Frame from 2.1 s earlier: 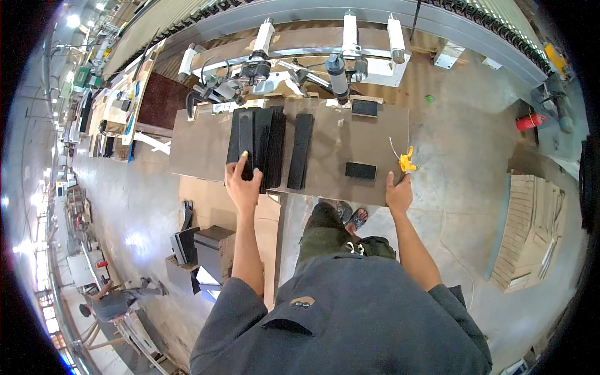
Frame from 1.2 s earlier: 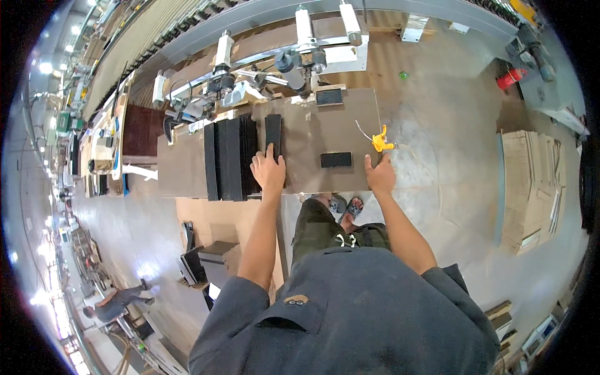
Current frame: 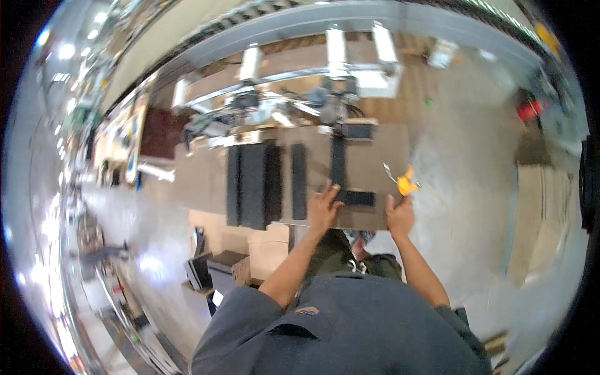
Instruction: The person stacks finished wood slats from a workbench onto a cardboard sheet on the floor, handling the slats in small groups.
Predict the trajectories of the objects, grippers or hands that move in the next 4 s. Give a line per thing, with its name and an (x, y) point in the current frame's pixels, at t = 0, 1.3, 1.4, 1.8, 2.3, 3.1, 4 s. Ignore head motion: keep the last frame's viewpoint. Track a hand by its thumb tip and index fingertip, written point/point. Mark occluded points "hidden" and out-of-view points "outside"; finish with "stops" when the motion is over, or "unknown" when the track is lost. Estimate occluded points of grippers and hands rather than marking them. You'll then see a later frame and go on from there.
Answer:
left hand: (342, 203)/(337, 187) (349, 203)/(345, 186) (345, 202)/(341, 187) (333, 186)/(334, 175) (337, 170)/(348, 165) (335, 165)/(325, 151) (338, 199)/(335, 184)

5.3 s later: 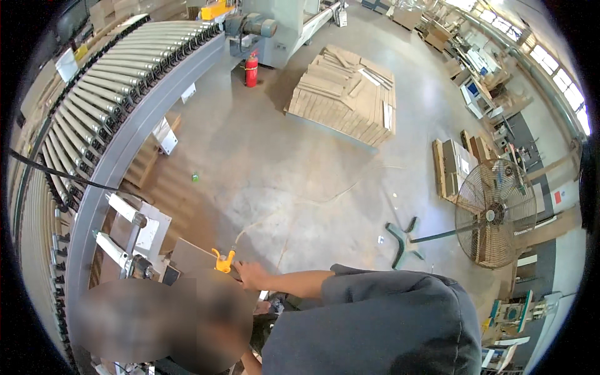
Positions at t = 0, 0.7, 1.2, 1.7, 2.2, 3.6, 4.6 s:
black wood slat: hidden (196, 302) (185, 343) outside stops
black wood slat: (199, 345) (199, 345) (197, 344) (196, 342) (192, 315) (195, 311) (187, 306)
left hand: (222, 320)/(208, 319) (205, 302)/(188, 303) (208, 351)/(190, 353) (214, 346)/(199, 348) (208, 317)/(194, 321) (221, 323)/(206, 323) (219, 323)/(204, 318)
right hand: (231, 280)/(236, 265) (316, 264)/(318, 258) (314, 262)/(321, 262) (300, 256)/(304, 256) (288, 270)/(290, 259) (255, 306)/(247, 267) (246, 301)/(238, 263)

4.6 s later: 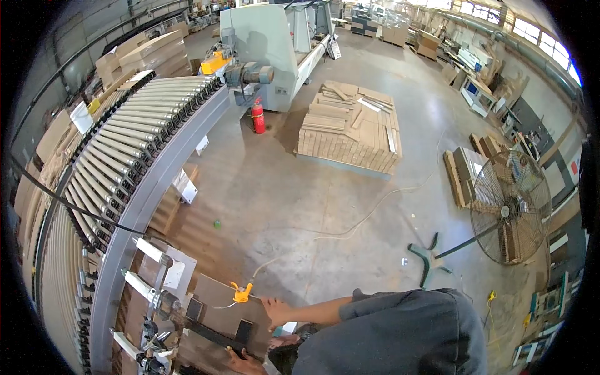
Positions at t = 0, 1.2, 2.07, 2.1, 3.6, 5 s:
black wood slat: (214, 337) (221, 347) (224, 337) stops
left hand: (245, 351)/(230, 346) (220, 348)/(222, 338) (222, 337)/(215, 341) (222, 336)/(215, 338) (250, 350)/(232, 348) (239, 337)/(219, 345)
right hand: (271, 331)/(263, 297) (277, 338)/(268, 304) (281, 332)/(274, 296) stops

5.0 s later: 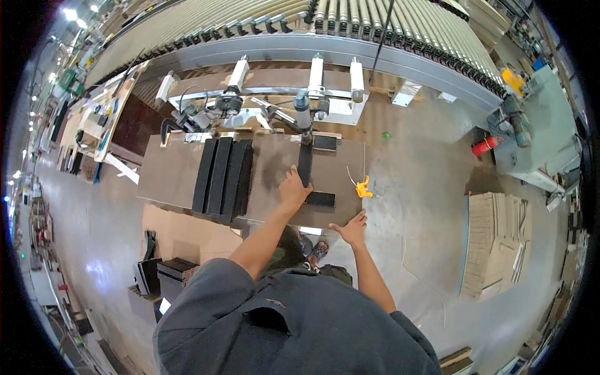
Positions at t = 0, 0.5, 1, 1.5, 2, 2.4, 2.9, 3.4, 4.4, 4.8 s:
black wood slat: (304, 171) (277, 176) (237, 171) (234, 170) (234, 174) (234, 174) (234, 174) (246, 175) (236, 178) (235, 174)
left hand: (309, 185)/(294, 167) (277, 204)/(265, 185) (236, 194)/(227, 187) (240, 197)/(235, 190) (202, 228)/(199, 225) (190, 213)/(186, 210) (191, 187)/(199, 189) (216, 155)/(236, 163) (214, 192)/(224, 192) (211, 193)/(221, 191)
right hand: (329, 226)/(365, 211) (331, 226)/(367, 210) (331, 226)/(367, 211) (330, 223)/(367, 207) (332, 223)/(367, 207) (340, 219)/(371, 207) (297, 211)/(296, 209) (269, 157)/(272, 169) (245, 184)/(243, 190) (246, 182)/(244, 189)

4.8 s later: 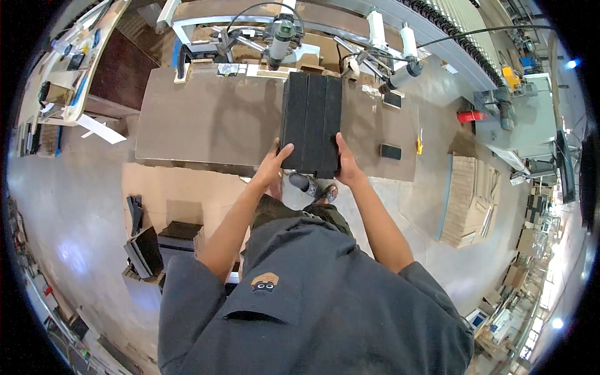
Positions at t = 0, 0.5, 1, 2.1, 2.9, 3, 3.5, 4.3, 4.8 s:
black wood slat: (315, 122) (313, 123) (313, 123) (313, 123) (318, 122) (319, 123) (325, 132) (332, 147) (333, 147)
black wood slat: (332, 123) (331, 125) (331, 125) (331, 125) (339, 123) (339, 124) (346, 133) (354, 147) (354, 147)
bundle of black wood slats: (320, 125) (320, 126) (320, 126) (323, 126) (327, 125) (328, 126) (336, 136) (347, 153) (349, 153)
left hand: (289, 144)/(281, 139) (272, 164)/(267, 161) (303, 191)/(303, 179) (314, 178)/(311, 171) (306, 166)/(296, 158) (307, 163)/(298, 154) (320, 167)/(304, 155) (332, 171)/(315, 158) (333, 167)/(317, 155)
right hand: (340, 132)/(318, 138) (349, 140)/(327, 140) (352, 137)/(328, 144) (349, 124)/(327, 138) (355, 128)/(332, 133) (354, 131)/(330, 135) (344, 144)/(325, 151) (340, 163)/(349, 149) (344, 158)/(354, 148)

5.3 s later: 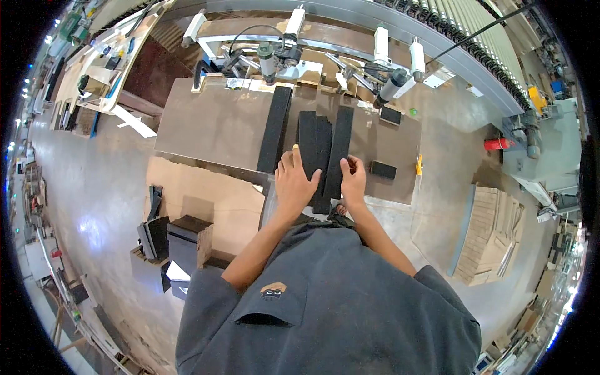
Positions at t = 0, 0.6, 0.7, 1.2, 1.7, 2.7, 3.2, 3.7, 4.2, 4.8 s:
black wood slat: (307, 150) (276, 123) (276, 122) (277, 118) hidden hidden hidden hidden hidden hidden
black wood slat: (339, 152) (326, 141) (318, 141) (291, 129) (270, 128) stops
bundle of black wood slats: (320, 163) (320, 163) (320, 163) (320, 163) (320, 163) (310, 174) (317, 185) (346, 129) (352, 142) (340, 161)
left hand: (315, 171)/(295, 147) (276, 141)/(264, 124) (279, 142)/(262, 126) (291, 167)/(284, 136) (295, 171)/(279, 149) (295, 191)/(293, 180) (305, 206)/(301, 193) (315, 187)/(318, 170) (327, 179)/(325, 168) (316, 187)/(312, 173)
right hand: (343, 159)/(347, 157) (329, 150)/(334, 145) (320, 152)/(328, 146) (296, 155)/(303, 147) (327, 177)/(338, 170) (312, 185)/(318, 177) (319, 205)/(322, 187) (354, 184)/(373, 126) (355, 183)/(371, 134) (349, 192)/(359, 144)

